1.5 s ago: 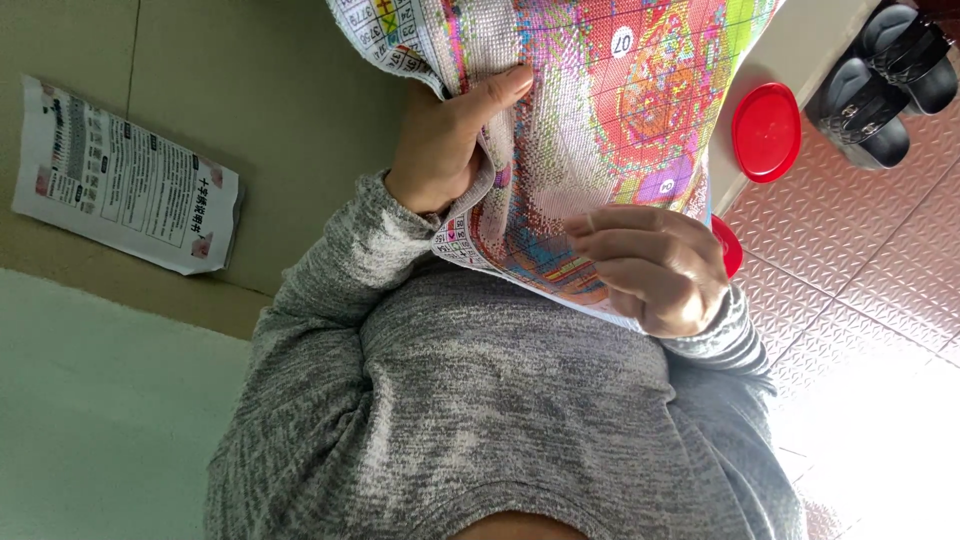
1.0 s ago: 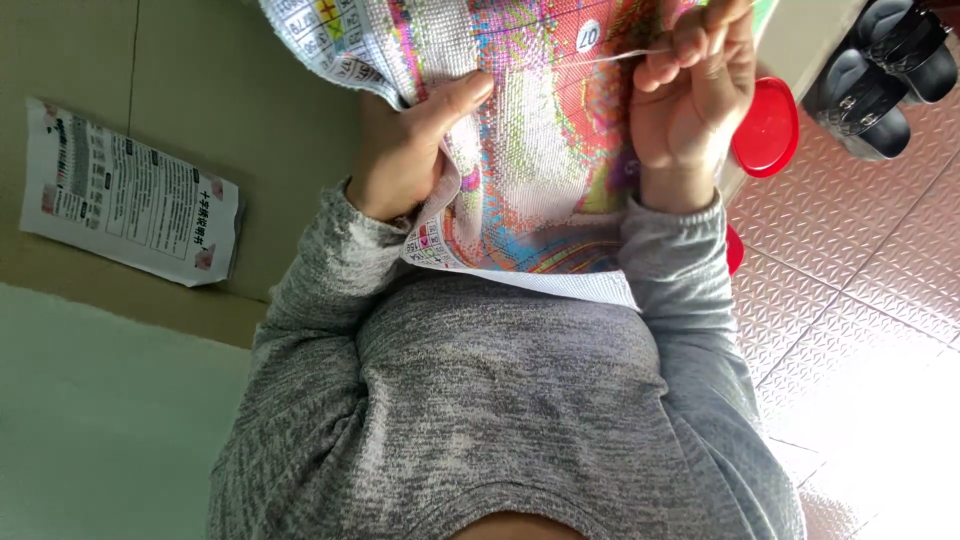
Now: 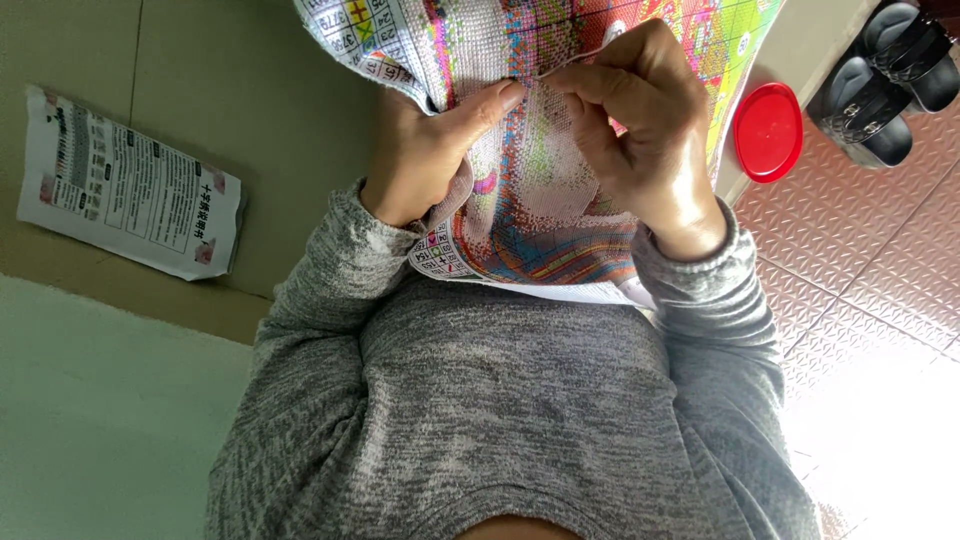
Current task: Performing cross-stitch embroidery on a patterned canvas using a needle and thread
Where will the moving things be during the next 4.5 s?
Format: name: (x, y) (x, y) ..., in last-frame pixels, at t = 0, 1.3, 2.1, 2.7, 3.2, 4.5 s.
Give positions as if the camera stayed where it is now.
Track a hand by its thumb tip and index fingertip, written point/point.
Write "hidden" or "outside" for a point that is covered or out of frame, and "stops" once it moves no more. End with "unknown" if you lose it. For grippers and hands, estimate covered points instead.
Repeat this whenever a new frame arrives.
needle with pale thread: (537, 79) (542, 81) (517, 89) (680, 52) (551, 121) (547, 90)
left hand: (497, 101)/(485, 115) (515, 115)/(520, 75) (532, 76)/(512, 35) (508, 106)/(505, 83) (452, 150)/(523, 88) (477, 138)/(520, 94)
right hand: (572, 86)/(553, 70) (570, 63)/(556, 71) (549, 69)/(535, 69) (789, 0)/(781, 25) (581, 100)/(568, 101) (585, 98)/(560, 80)

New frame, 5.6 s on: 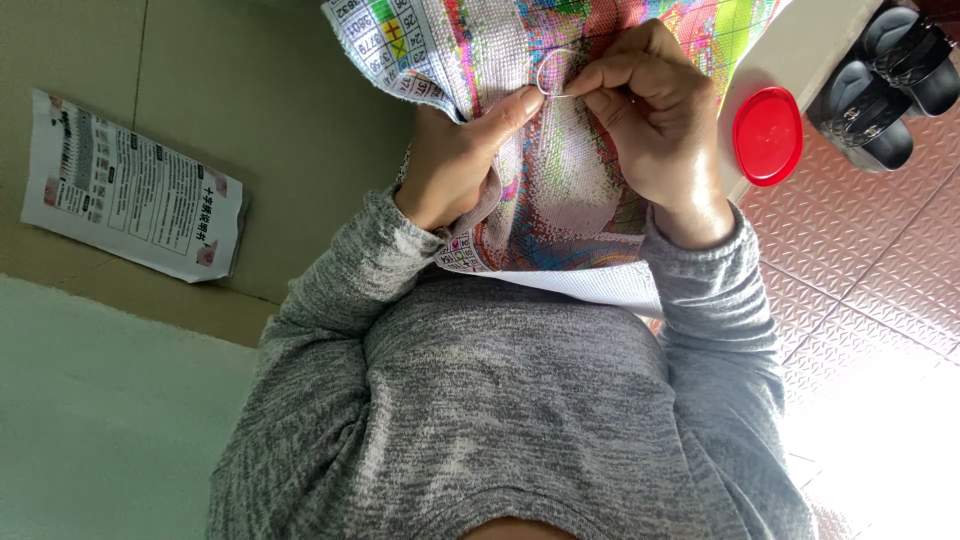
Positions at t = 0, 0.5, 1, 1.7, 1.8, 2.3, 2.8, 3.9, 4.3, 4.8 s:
colorful patterned cross-stitch canvas: (567, 141) (549, 146) (542, 127) (560, 145) (565, 145) (565, 145) (569, 141) (551, 145) (567, 137) (568, 139)
needle with pale thread: (558, 96) (529, 96) (549, 116) (554, 101) (556, 101) (555, 101) (563, 99) (585, 92) (594, 89) (650, 60)
left hand: (540, 93)/(504, 56) (535, 96)/(503, 100) (518, 109)/(499, 83) (503, 122)/(531, 98) (518, 134)/(527, 105) (473, 125)/(530, 96) (541, 100)/(510, 78) (540, 109)/(529, 87) (535, 103)/(521, 102) (536, 104)/(521, 106)
right hand: (580, 78)/(571, 81) (553, 87)/(543, 82) (587, 97)/(583, 106) (589, 114)/(568, 104) (591, 109)/(571, 96) (589, 107)/(571, 95) (581, 88)/(572, 89) (561, 100)/(553, 90) (639, 73)/(644, 75) (745, 21)/(732, 49)

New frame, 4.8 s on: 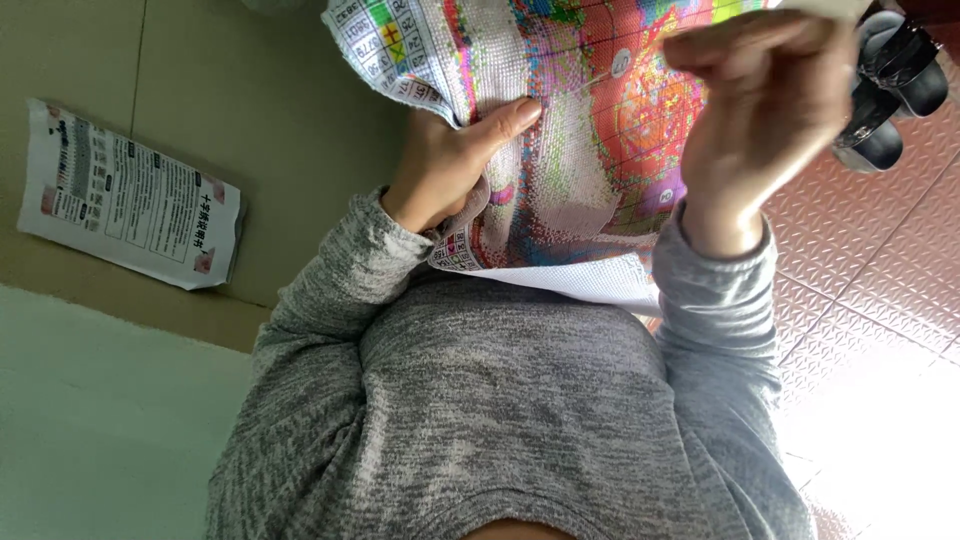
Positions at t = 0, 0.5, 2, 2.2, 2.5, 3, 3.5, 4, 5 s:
colorful patterned cross-stitch canvas: (567, 141) (565, 146) (569, 146) (570, 146) (568, 149) (525, 173) (569, 130) (572, 127) (546, 135)
needle with pale thread: (648, 63) (553, 104) (558, 109) (560, 111) (554, 114) (569, 133) (592, 160) (560, 193) (553, 142)
left hand: (535, 107)/(520, 109) (471, 115)/(534, 99) (541, 109)/(479, 133) (539, 117)/(533, 120) (543, 118)/(525, 121) (498, 112)/(496, 122) (522, 106)/(503, 91) (520, 104)/(489, 63) (515, 93)/(475, 126)
right hand: (741, 25)/(728, 52) (592, 113)/(567, 98) (581, 98)/(570, 95) (577, 98)/(570, 95) (571, 100)/(576, 101) (535, 121)/(515, 113) (647, 180)/(636, 191) (609, 224)/(583, 222) (577, 129)/(569, 137)

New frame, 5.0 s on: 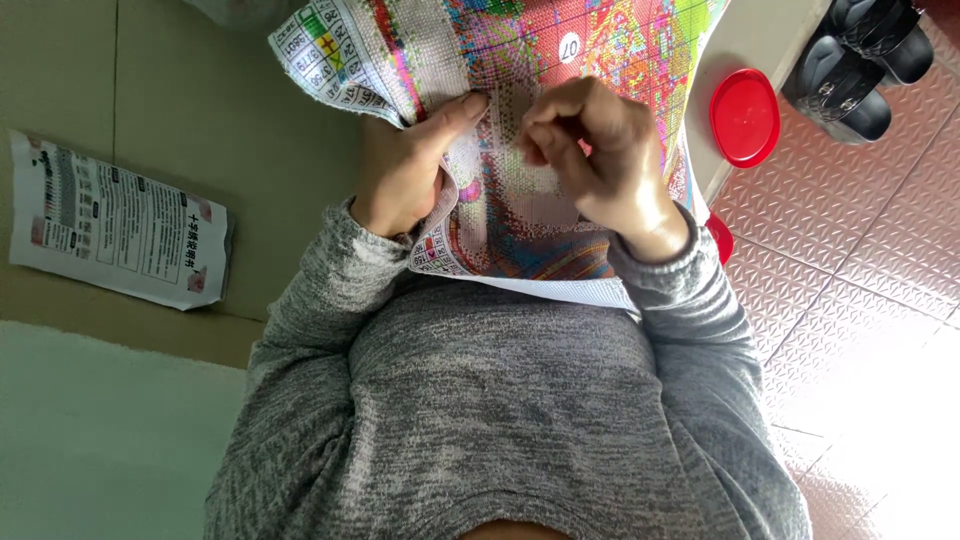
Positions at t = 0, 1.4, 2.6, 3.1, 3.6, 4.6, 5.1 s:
colorful patterned cross-stitch canvas: (514, 132) (530, 144) (544, 89) (505, 133) (528, 148) stops
needle with pale thread: (518, 138) (520, 102) (532, 121) (508, 125) (514, 116) (518, 122) (506, 115)
left hand: (478, 93)/(443, 129) (488, 122)/(491, 113) (459, 126)/(433, 81) (471, 145)/(458, 134) (492, 107)/(466, 85) (500, 113)/(462, 101) (459, 140)/(500, 111)
right hand: (540, 123)/(533, 132) (535, 103)/(531, 93) (564, 133)/(539, 112) (530, 126)/(520, 115) (534, 100)/(524, 104) (530, 110)/(534, 113) (543, 86)/(530, 130)

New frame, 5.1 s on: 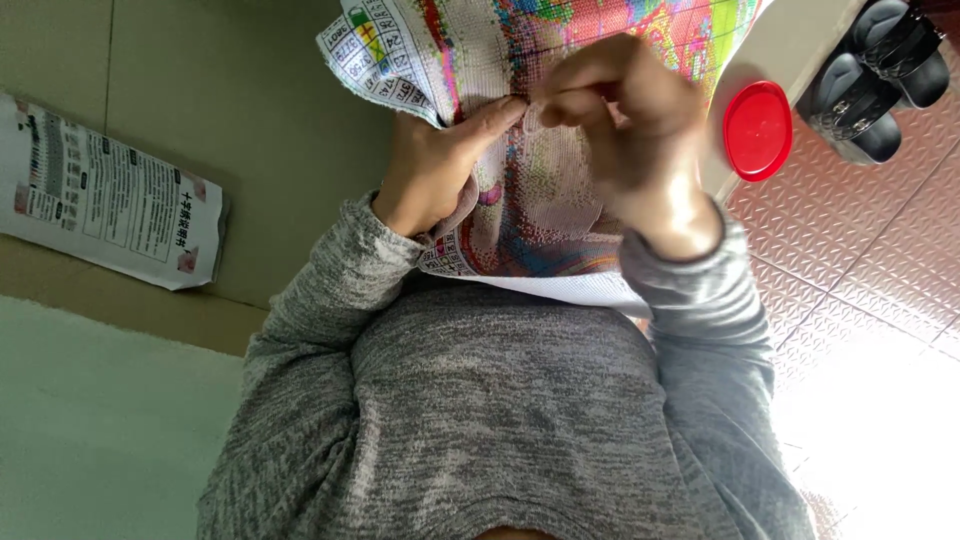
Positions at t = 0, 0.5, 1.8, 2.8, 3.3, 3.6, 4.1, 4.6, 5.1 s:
needle with pale thread: (535, 105) (561, 119) (544, 102) (544, 103) (535, 101) (551, 122) (582, 161) (542, 98) (544, 98)
left hand: (473, 128)/(520, 101) (483, 117)/(520, 92) (521, 114)/(506, 89) (525, 99)/(502, 71) (521, 116)/(532, 98) (485, 124)/(529, 102) (482, 131)/(516, 98) (466, 129)/(514, 94) (515, 108)/(515, 92)
right hand: (577, 76)/(559, 122) (580, 111)/(576, 109) (565, 83)/(558, 86) (564, 85)/(555, 89) (548, 93)/(548, 85) (543, 88)/(536, 96) (613, 140)/(611, 146) (579, 104)/(559, 89) (568, 94)/(563, 86)

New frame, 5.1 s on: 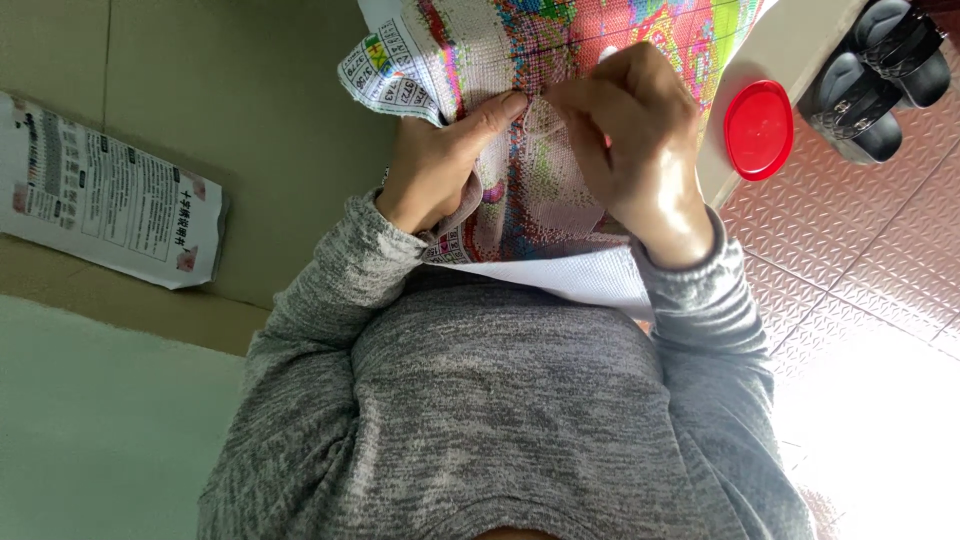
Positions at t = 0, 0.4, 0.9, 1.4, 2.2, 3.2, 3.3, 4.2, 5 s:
colorful patterned cross-stitch canvas: (549, 144) (549, 136) (570, 143) (569, 149) (576, 142) (559, 145) stops
needle with pale thread: (538, 96) (553, 106) (567, 111) (562, 115) (647, 103) (559, 111) stops
left hand: (511, 107)/(512, 92) (506, 133)/(510, 119) (513, 122)/(502, 118) (524, 108)/(461, 134) (510, 129)/(501, 113) (505, 129)/(497, 126) (484, 134)/(501, 107) (491, 137)/(494, 103) (498, 128)/(476, 163)
right hand: (563, 91)/(557, 84) (576, 103)/(566, 95) (597, 107)/(578, 103) (579, 106)/(575, 104) (758, 69)/(749, 70) (591, 115)/(571, 102) (589, 114)/(571, 103) (589, 123)/(569, 108) (592, 114)/(570, 106)

